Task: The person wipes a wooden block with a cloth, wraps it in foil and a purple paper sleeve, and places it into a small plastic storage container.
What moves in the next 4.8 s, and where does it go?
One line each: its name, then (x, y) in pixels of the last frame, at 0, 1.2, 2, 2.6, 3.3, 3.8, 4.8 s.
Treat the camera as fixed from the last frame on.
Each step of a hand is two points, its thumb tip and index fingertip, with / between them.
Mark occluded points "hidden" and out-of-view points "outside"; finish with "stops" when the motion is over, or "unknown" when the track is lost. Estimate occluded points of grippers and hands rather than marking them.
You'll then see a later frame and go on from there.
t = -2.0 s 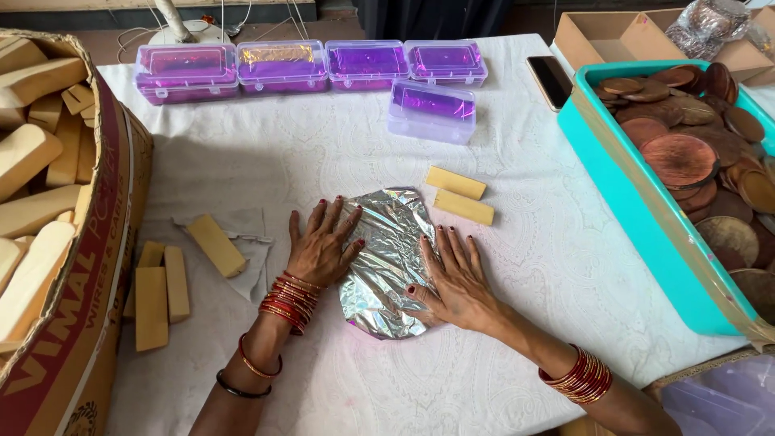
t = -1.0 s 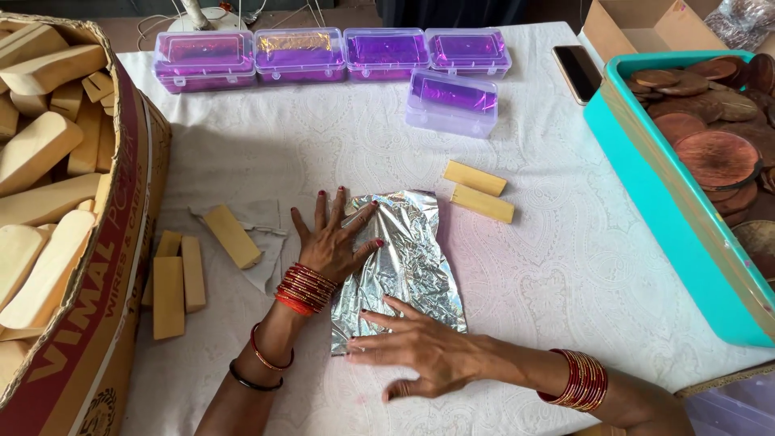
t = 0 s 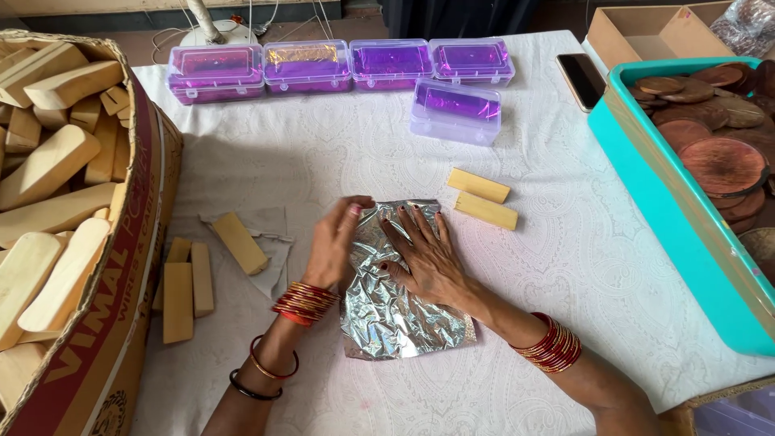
pale wooden block: (486, 212) (443, 219) (393, 233) (393, 236) (391, 235) (386, 239) (385, 241)
pale wooden block: (478, 185) (478, 185) (478, 185) (478, 185) (474, 192) (393, 217) (381, 232)
left hand: (349, 208)/(362, 201) (414, 292)/(388, 220) (371, 249)/(359, 224) (374, 258)/(369, 228) (376, 258)/(368, 218) stops
right hand: (384, 268)/(385, 221) (459, 232)/(449, 206) (412, 246)/(404, 215) (461, 199)/(476, 162) (480, 208)/(492, 192) (404, 236)/(407, 209) (403, 250)/(395, 220)

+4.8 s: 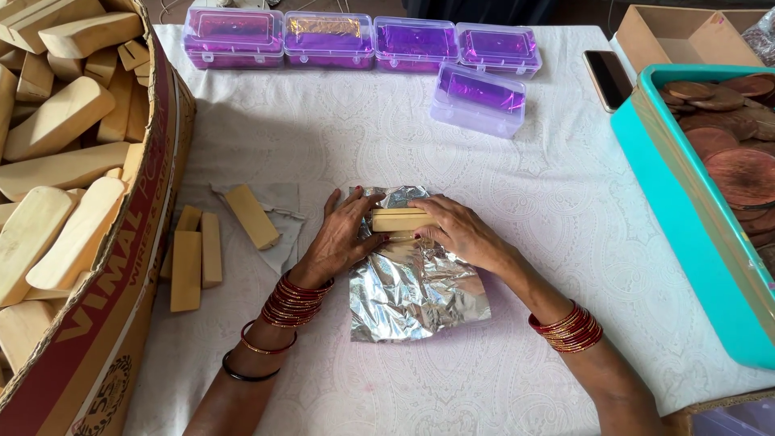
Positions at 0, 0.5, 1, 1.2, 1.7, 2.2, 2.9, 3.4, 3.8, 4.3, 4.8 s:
purple and silver foil sheet: (413, 269) (412, 269) (410, 266) (412, 271) (416, 270) (416, 277) stops
pale wooden block: (401, 224) (402, 232) (406, 238) (405, 239) (408, 239) (407, 243) (421, 244) (432, 245) hidden hidden hidden
pale wooden block: (401, 213) (402, 222) (408, 228) (409, 227) (412, 228) hidden hidden hidden hidden hidden hidden
left hand: (388, 238)/(381, 196) (375, 228)/(380, 186) (377, 210)/(372, 187) (374, 204)/(360, 172) (371, 208)/(373, 207) (388, 239)/(386, 223) (389, 238)/(396, 208) (407, 244)/(416, 231) (401, 258)/(413, 242) (397, 262)/(414, 246) (425, 234)/(425, 214)
right hand: (418, 234)/(412, 204) (416, 246)/(410, 215) (418, 254)/(415, 221) (416, 254)/(416, 221) (432, 239)/(435, 203) (436, 249)/(424, 227) (443, 257)/(423, 242) (453, 242)/(440, 230) (458, 249)/(440, 242) (455, 254)/(441, 244) (453, 253)/(440, 245)

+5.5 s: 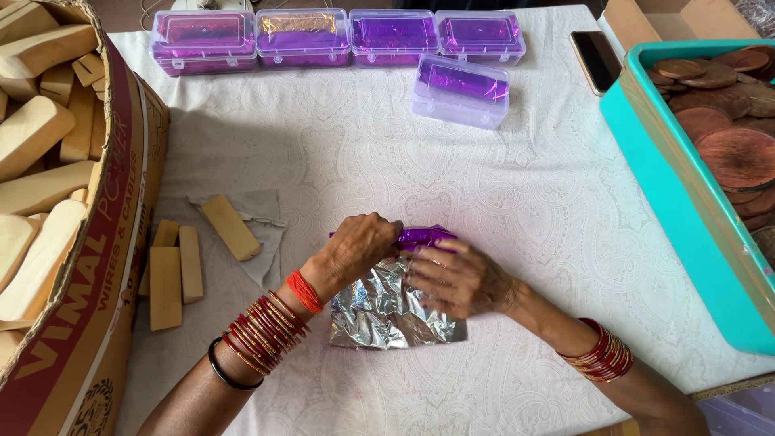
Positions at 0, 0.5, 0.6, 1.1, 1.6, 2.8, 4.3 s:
purple and silver foil sheet: (395, 285) (393, 279) (391, 281) (396, 287) (387, 283) (404, 288) (391, 307)
left hand: (396, 249)/(389, 237) (393, 245)/(394, 225) (393, 246)/(394, 226) (389, 268)/(387, 227) (329, 222)/(325, 205) (400, 272)/(398, 233) (395, 304)/(395, 271)
right hand: (422, 301)/(409, 280) (422, 369)/(397, 343) (411, 291)/(401, 270) (409, 266)/(402, 237) (412, 262)/(403, 242) (415, 263)/(408, 234) (418, 326)/(415, 295)

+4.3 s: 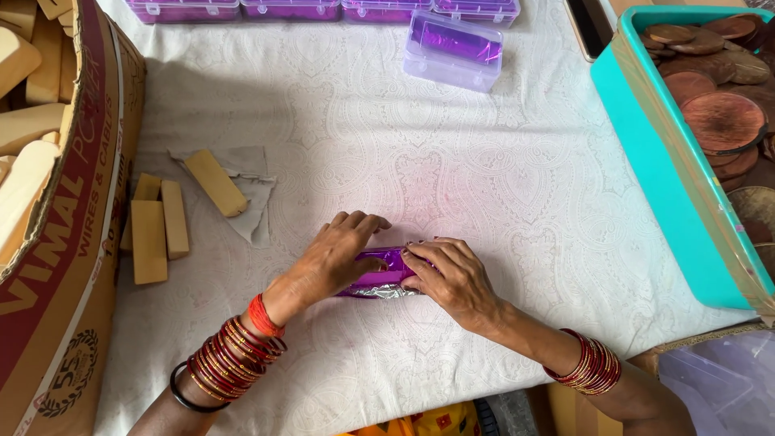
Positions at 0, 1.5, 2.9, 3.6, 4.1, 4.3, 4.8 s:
purple and silver foil sheet: (380, 270) (348, 181) (493, 123) (407, 81) (420, 86) (436, 89) (445, 125)
clear plastic hinged container: (453, 52) (453, 52) (453, 52) (475, 71) (460, 90) (445, 123) (452, 130)
left hand: (384, 267)/(385, 234) (342, 213)/(319, 183) (467, 161)/(460, 134) (394, 105)/(395, 104) (394, 101)/(398, 101) (403, 107)/(412, 99) (408, 127)/(420, 116)
right hand: (407, 289)/(404, 259) (389, 327)/(345, 352) (479, 144)/(471, 139) (478, 120)/(487, 78) (477, 123)/(475, 107) (468, 157)/(465, 141) (486, 141)/(492, 130)

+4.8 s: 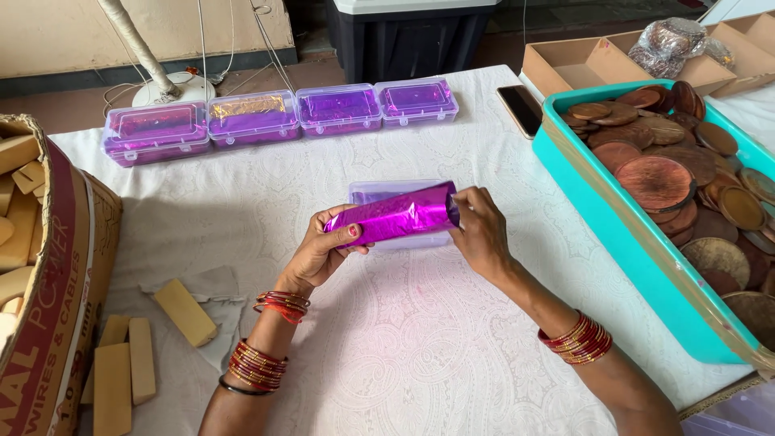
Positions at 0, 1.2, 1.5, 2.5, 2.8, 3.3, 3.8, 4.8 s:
purple and silver foil sheet: (392, 216) (388, 204) (384, 205) (395, 185) (394, 184) (393, 198) (382, 208) (388, 216)
left hand: (357, 224)/(369, 210) (362, 190)/(370, 203) (362, 192)/(347, 210) (377, 209)/(372, 194) (380, 203)/(381, 200) (388, 215)/(389, 210) (385, 209)/(382, 207) (372, 218)/(347, 193)
right hand: (439, 220)/(441, 210) (410, 206)/(394, 192) (407, 217)/(402, 192) (422, 210)/(421, 183) (418, 206)/(420, 176) (416, 214)/(416, 191) (405, 228)/(404, 204) (405, 231)/(399, 207)

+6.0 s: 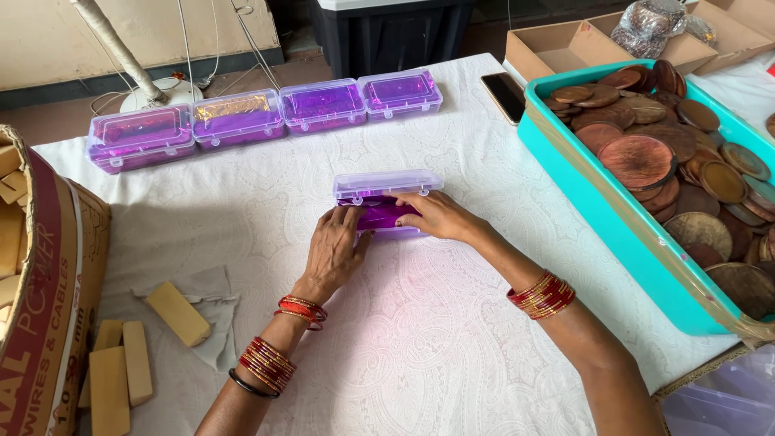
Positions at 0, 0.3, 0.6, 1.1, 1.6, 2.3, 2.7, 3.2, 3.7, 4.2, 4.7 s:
purple and silver foil sheet: (383, 214) (383, 216) (383, 223) (388, 222) (388, 220) (383, 217) (383, 217) (383, 217) (381, 214) (421, 162) (436, 106)
clear plastic hinged container: (387, 206) (380, 204) (380, 207) (385, 207) (387, 206) (379, 208) (382, 206) (380, 206) (379, 202) (418, 151) (435, 97)
left hand: (368, 235)/(361, 211) (352, 235)/(343, 204) (370, 243)/(345, 201) (368, 242)/(343, 205) (367, 239)/(347, 207) (351, 242)/(338, 202) (362, 255)/(354, 212) (356, 261)/(352, 211) (351, 250)/(325, 207) (349, 253)/(341, 224) (352, 258)/(354, 244)
right hand: (400, 224)/(388, 196) (430, 220)/(412, 198) (411, 241)/(413, 198) (409, 241)/(420, 192) (401, 242)/(418, 199) (423, 241)/(422, 202) (418, 244)/(412, 212) (421, 246)/(408, 216) (408, 234)/(397, 205) (454, 166)/(450, 149) (461, 114)/(465, 104)

